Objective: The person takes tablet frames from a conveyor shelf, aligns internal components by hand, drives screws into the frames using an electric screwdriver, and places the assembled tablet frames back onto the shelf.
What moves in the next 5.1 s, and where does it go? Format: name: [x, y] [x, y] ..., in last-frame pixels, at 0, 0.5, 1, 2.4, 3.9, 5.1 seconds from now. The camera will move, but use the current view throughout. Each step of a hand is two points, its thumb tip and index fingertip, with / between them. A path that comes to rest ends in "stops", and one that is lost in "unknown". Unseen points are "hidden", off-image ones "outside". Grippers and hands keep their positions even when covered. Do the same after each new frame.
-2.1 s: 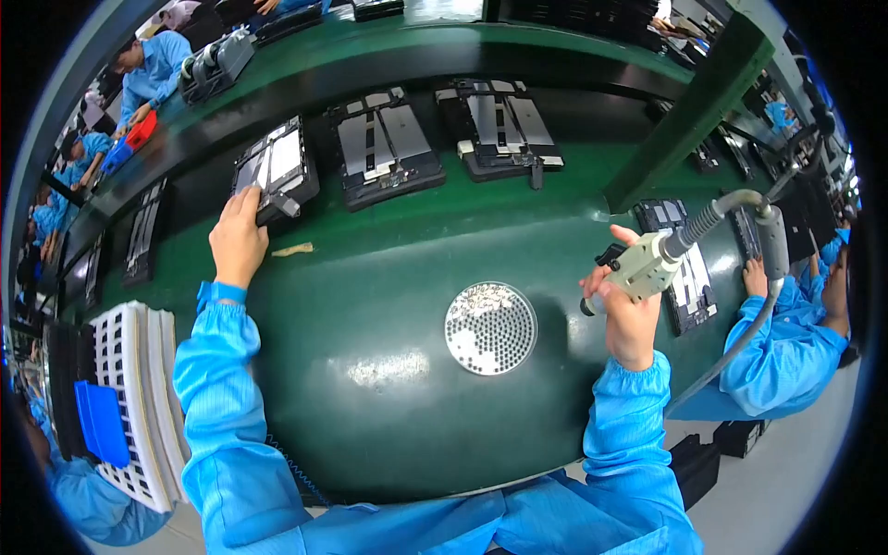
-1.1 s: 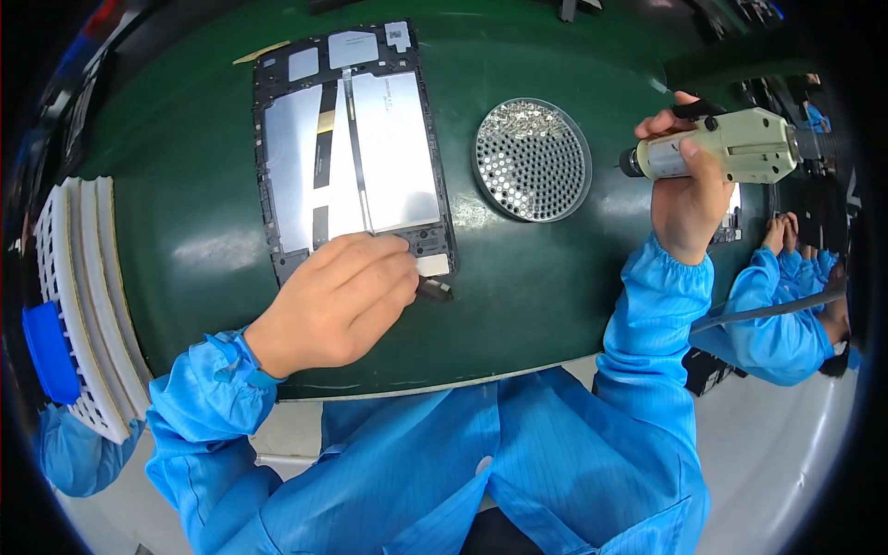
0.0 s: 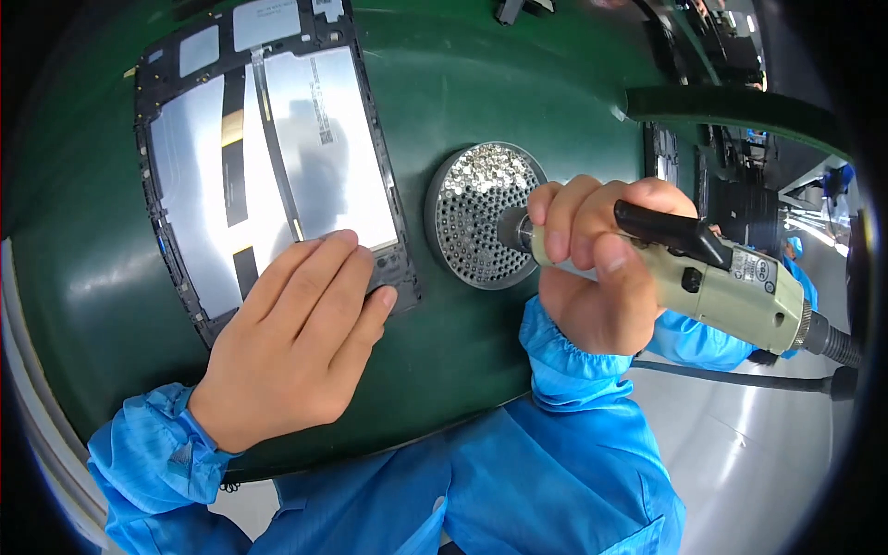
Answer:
electric screwdriver: [687, 282] [637, 264] [636, 277] [565, 411] [640, 282] [481, 509]
black and silver tablet frame: [266, 164] [264, 161] [256, 167] [265, 185] [262, 177] [257, 198]
left hand: [354, 333]/[377, 295] [350, 325]/[382, 297] [346, 328]/[374, 296] [364, 334]/[379, 296] [352, 327]/[381, 298] [352, 344]/[346, 325]
right hand: [607, 250]/[651, 178] [573, 242]/[619, 170] [557, 250]/[606, 180] [508, 419]/[564, 359] [557, 257]/[614, 185] [412, 480]/[471, 442]

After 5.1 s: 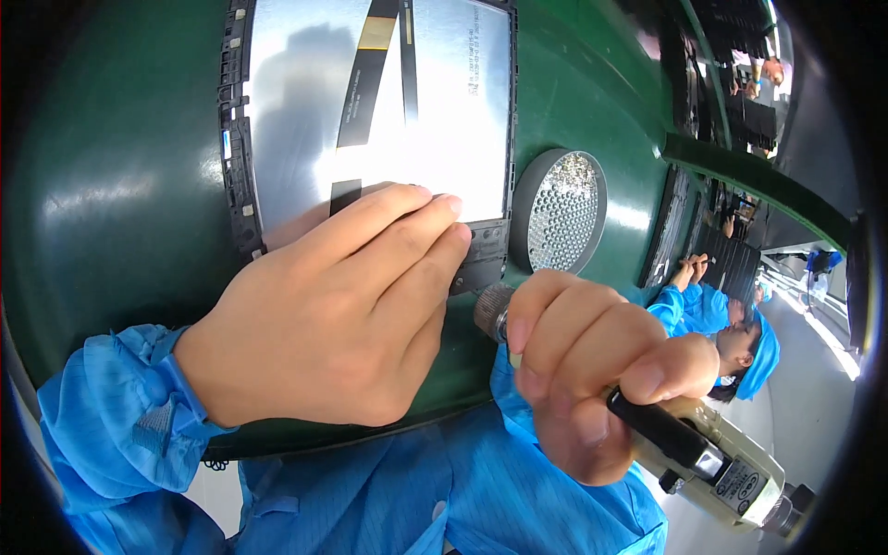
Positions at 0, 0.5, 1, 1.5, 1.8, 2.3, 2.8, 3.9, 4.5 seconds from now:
electric screwdriver: [673, 433] [715, 389] [721, 323] [702, 301] [695, 292] [691, 285] [690, 290] [706, 283] [707, 280]
black and silver tablet frame: [375, 111] [387, 106] [419, 69] [430, 103] [425, 132] outside outside stops
black and silver tablet frame: hidden hidden hidden hidden hidden hidden hidden [576, 384] [597, 402]
left hand: [416, 301]/[420, 279] [409, 306]/[430, 276] [388, 294]/[424, 255] [318, 279]/[344, 209] [258, 294]/[296, 227] outside unknown
right hand: [580, 433]/[665, 379] [678, 381]/[735, 333] [690, 295]/[723, 267] [671, 266]/[698, 253] [665, 263]/[693, 248] [656, 254]/[685, 242] [659, 258]/[684, 246] [674, 255]/[694, 237] [673, 249]/[693, 233]

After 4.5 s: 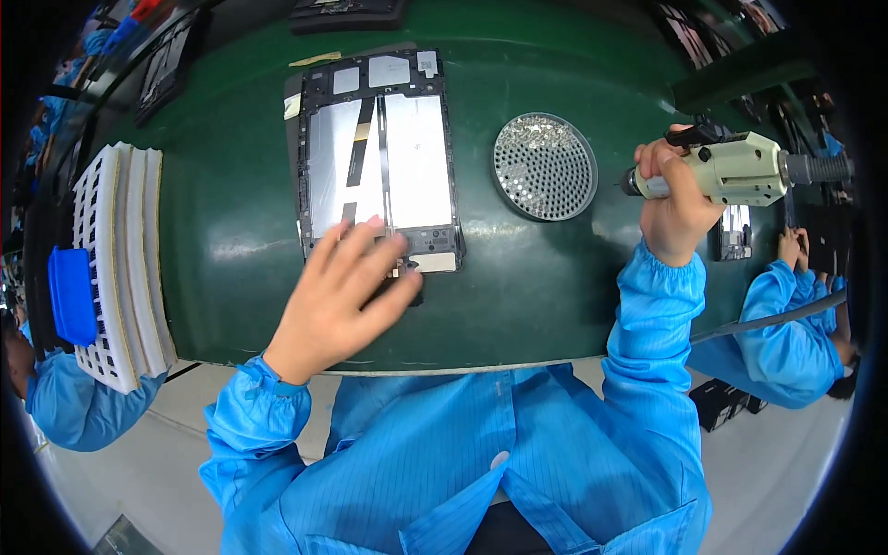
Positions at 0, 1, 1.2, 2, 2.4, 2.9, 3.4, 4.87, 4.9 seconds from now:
electric screwdriver: [726, 169] [721, 174] [724, 173] [722, 185] [650, 132] [609, 107] [604, 116] [501, 189] [502, 188]
black and silver tablet frame: [379, 161] [386, 149] [383, 144] [396, 143] [406, 90] [385, 150] [381, 153] stops
left hand: [388, 298]/[400, 270] [419, 281]/[421, 264] [420, 286]/[430, 257] [384, 89]/[324, 67] [402, 146]/[377, 75] [448, 274]/[470, 247] [427, 273]/[467, 252] [435, 269]/[460, 245] [434, 269]/[460, 244]
right hand: [664, 152]/[677, 127] [667, 155]/[673, 125] [668, 155]/[674, 125] [658, 166]/[673, 135] [583, 134]/[613, 98] [569, 117]/[596, 78] [566, 123]/[593, 79] [482, 230]/[494, 170] [481, 233]/[489, 174]

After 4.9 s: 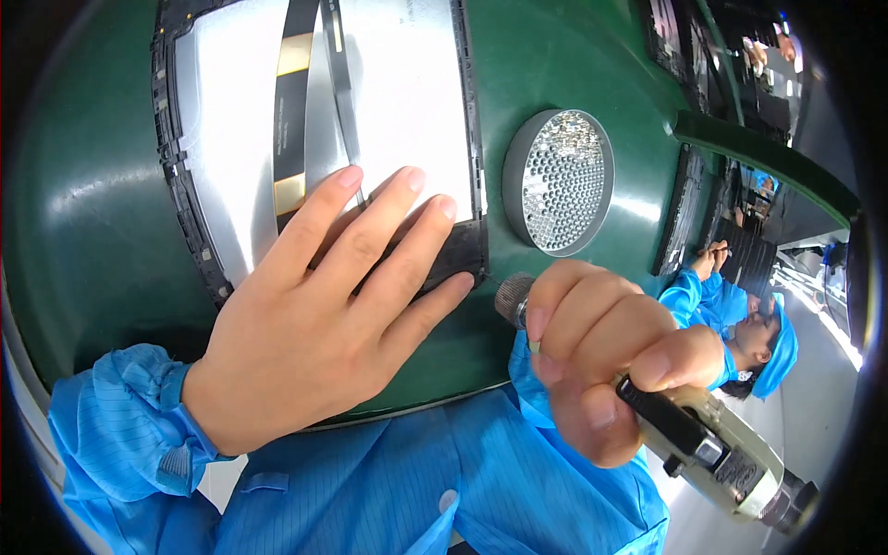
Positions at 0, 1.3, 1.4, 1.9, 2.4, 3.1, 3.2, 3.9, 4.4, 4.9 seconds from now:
electric screwdriver: [674, 423] [744, 318] [734, 387] [627, 482] [613, 484] [735, 374] [736, 363] [721, 355] [718, 345] [721, 309]
black and silver tablet frame: [319, 121] [345, 104] [340, 109] [312, 134] [315, 134] [331, 152] [335, 156] [354, 118] outside hidden
left hand: [400, 321]/[436, 281] [388, 314]/[413, 292] [389, 317]/[415, 294] [399, 324]/[404, 295] [403, 319]/[403, 292] [406, 313]/[405, 296] [407, 309]/[402, 296] [363, 313]/[380, 288] [263, 33]/outside outside
right hand: [588, 416]/[657, 373] [734, 295]/[780, 227] [702, 397]/[782, 341] [545, 473]/[645, 432] [518, 454]/[609, 423] [700, 349]/[748, 309] [700, 341]/[747, 303] [691, 335]/[729, 303] [678, 313]/[711, 293] [686, 272]/[716, 259]

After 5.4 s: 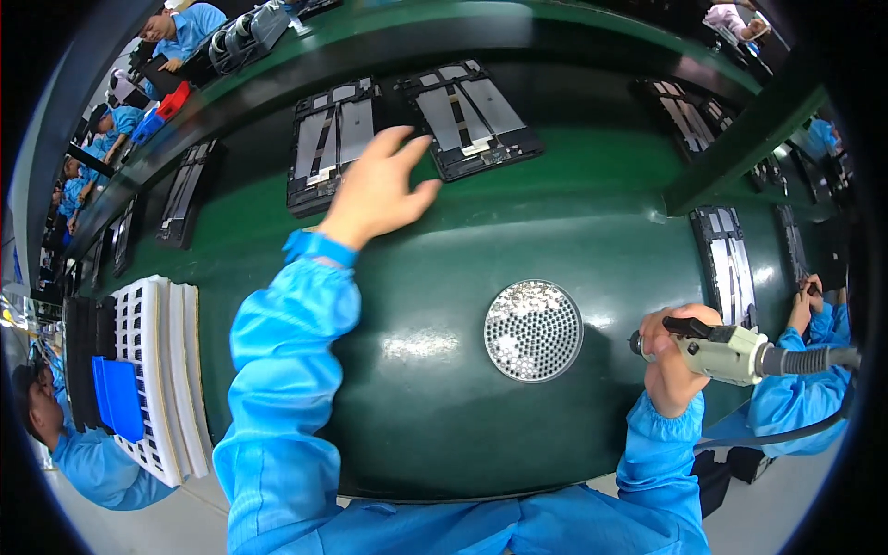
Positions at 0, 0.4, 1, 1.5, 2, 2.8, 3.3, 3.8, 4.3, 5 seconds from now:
electric screwdriver: [713, 352] [708, 333] [713, 334] [700, 335] [657, 353] [639, 333] [523, 356] [505, 351] [519, 375] [468, 406]
black and silver tablet frame: [468, 118] [449, 102] [380, 349] [392, 349] [403, 331] [403, 330] [401, 315] stops
left hand: [430, 185]/[423, 141] [451, 151]/[451, 125] [373, 398]/[372, 374] [441, 446]/[456, 431] [452, 429]/[456, 416] [442, 425]/[458, 405] [440, 412]/[461, 395] stops
right hand: [655, 339]/[681, 309] [661, 325]/[679, 297] [661, 323]/[680, 293] [649, 324]/[662, 278] [636, 348]/[641, 284] [627, 326]/[621, 257] [517, 364]/[518, 300] [511, 360]/[500, 299] [520, 391]/[525, 324] [464, 419]/[476, 379]

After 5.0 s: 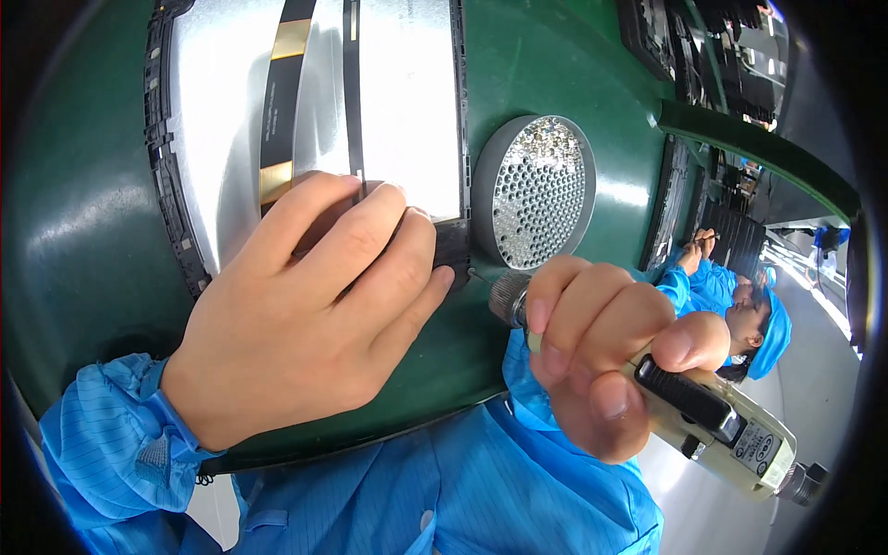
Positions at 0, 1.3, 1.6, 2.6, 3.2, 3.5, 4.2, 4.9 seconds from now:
electric screwdriver: [673, 402] [731, 304] [732, 311] [660, 460] [735, 391] [701, 449] [732, 329] [726, 303]
black and silver tablet frame: [308, 104] [304, 99] [298, 100] [332, 109] [342, 58] [308, 104] [310, 115] outside
left hand: [381, 311]/[420, 278] [377, 313]/[419, 278] [373, 316]/[415, 279] [382, 313]/[387, 287] [387, 270]/[392, 235] [354, 328]/[371, 299] [362, 314]/[361, 299] [266, 199]/[279, 152]
right hand: [610, 410]/[697, 345] [674, 274]/[738, 173] [669, 272]/[734, 177] [578, 472]/[697, 416] [589, 390]/[706, 304] [614, 440]/[708, 381] [704, 300]/[745, 267] [692, 268]/[719, 245]

